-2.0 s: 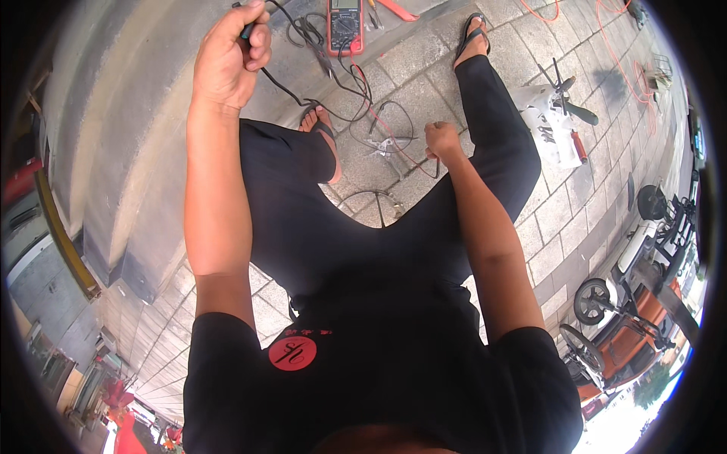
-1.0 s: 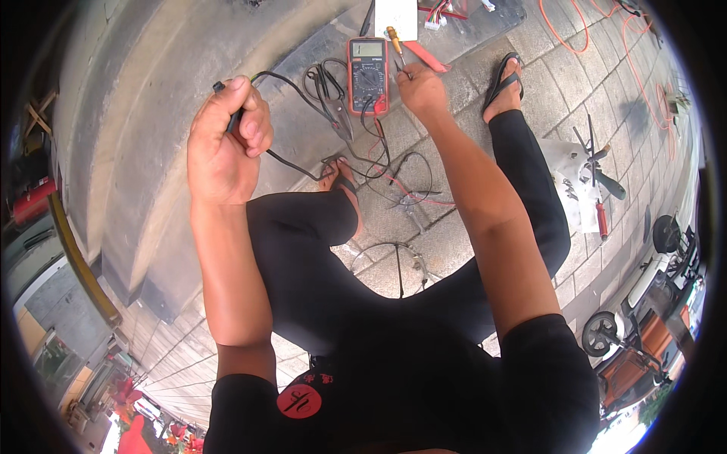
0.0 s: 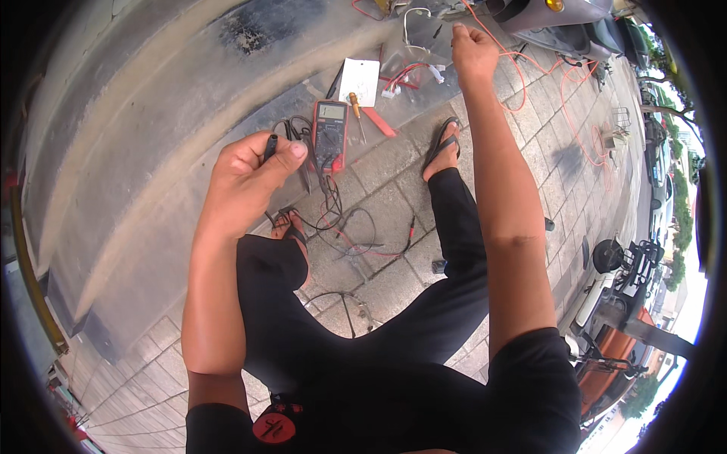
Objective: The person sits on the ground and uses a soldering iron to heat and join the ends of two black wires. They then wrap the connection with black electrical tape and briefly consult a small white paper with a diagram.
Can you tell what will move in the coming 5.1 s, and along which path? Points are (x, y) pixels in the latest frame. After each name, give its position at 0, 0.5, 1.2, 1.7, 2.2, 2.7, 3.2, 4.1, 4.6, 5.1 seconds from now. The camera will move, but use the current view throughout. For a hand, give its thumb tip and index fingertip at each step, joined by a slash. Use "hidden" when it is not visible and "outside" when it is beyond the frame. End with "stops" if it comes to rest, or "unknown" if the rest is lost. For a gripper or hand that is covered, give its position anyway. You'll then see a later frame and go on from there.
black multi-connector cable: (278, 210) (290, 246) (335, 257) (329, 246) (369, 224) (397, 236) (415, 258) (425, 312) (342, 311) (336, 425)
black multimeter probe lead: (343, 225) (343, 225) (343, 225) (343, 225) (343, 225) (343, 225) (343, 225) (343, 225) (343, 225) (327, 230)
left hand: (303, 146)/(292, 165) (224, 165)/(249, 192) (348, 224)/(371, 208) (185, 170)/(213, 154) (158, 173)/(184, 161) (169, 162)/(196, 147) (132, 179)/(150, 163) (137, 172)/(153, 161) (110, 201)/(123, 218) unknown
right hand: (455, 27)/(458, 33) (317, 204)/(291, 214) (328, 268)/(330, 266) (397, 263)/(409, 276) (477, 217)/(472, 237) (503, 225)/(504, 251) (558, 281)/(569, 269) (594, 321)/(572, 329) (478, 309)/(481, 302) (355, 302)/(350, 297)

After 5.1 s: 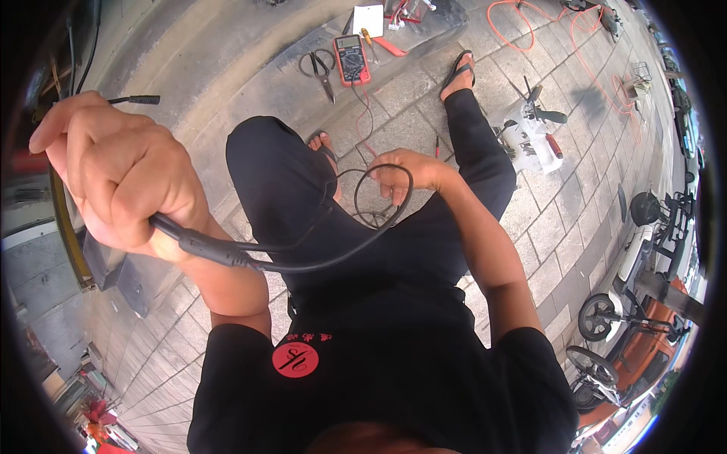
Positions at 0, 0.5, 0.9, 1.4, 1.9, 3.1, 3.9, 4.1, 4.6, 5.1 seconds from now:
black multi-connector cable: (335, 259) (340, 296) (340, 296) (333, 239) (271, 192) (306, 46) (329, 58) (342, 47) (374, 34) (372, 37)
white paper with diagram: (368, 20) (368, 20) (368, 20) (368, 20) (368, 20) (366, 20) outside outside outside outside
black multimeter probe lead: (345, 148) (336, 154) (330, 158) (360, 110) (410, 71) (402, 114) stops
right hand: (375, 178)/(372, 182) (360, 191)/(365, 196) (333, 154)/(340, 166) (364, 96)/(360, 102) (411, 40)/(408, 47) (381, 29)/(386, 31) (402, 6)/(398, 7) outside outside outside

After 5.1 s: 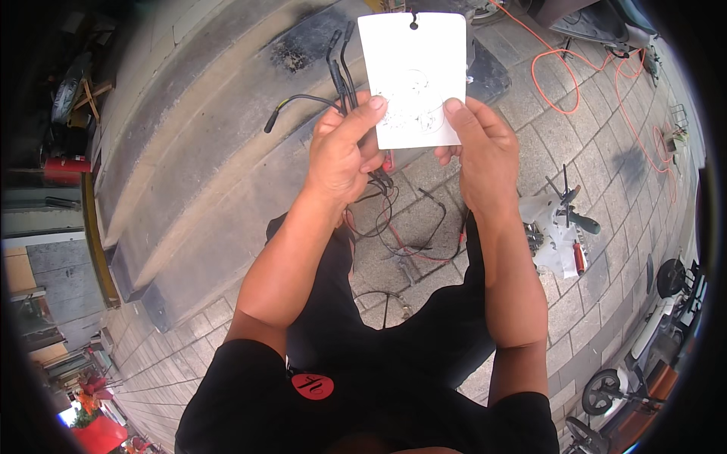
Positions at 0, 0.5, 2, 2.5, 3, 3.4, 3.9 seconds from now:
white paper with diagram: (413, 81) (410, 79) (414, 66) (409, 66) (405, 68) (399, 72) (389, 78)
left hand: (377, 99)/(387, 101) (374, 106)/(382, 102) (392, 122)/(391, 107) (390, 116)/(392, 104) (386, 114)/(389, 107) (384, 115)/(386, 105) (378, 116)/(380, 108)

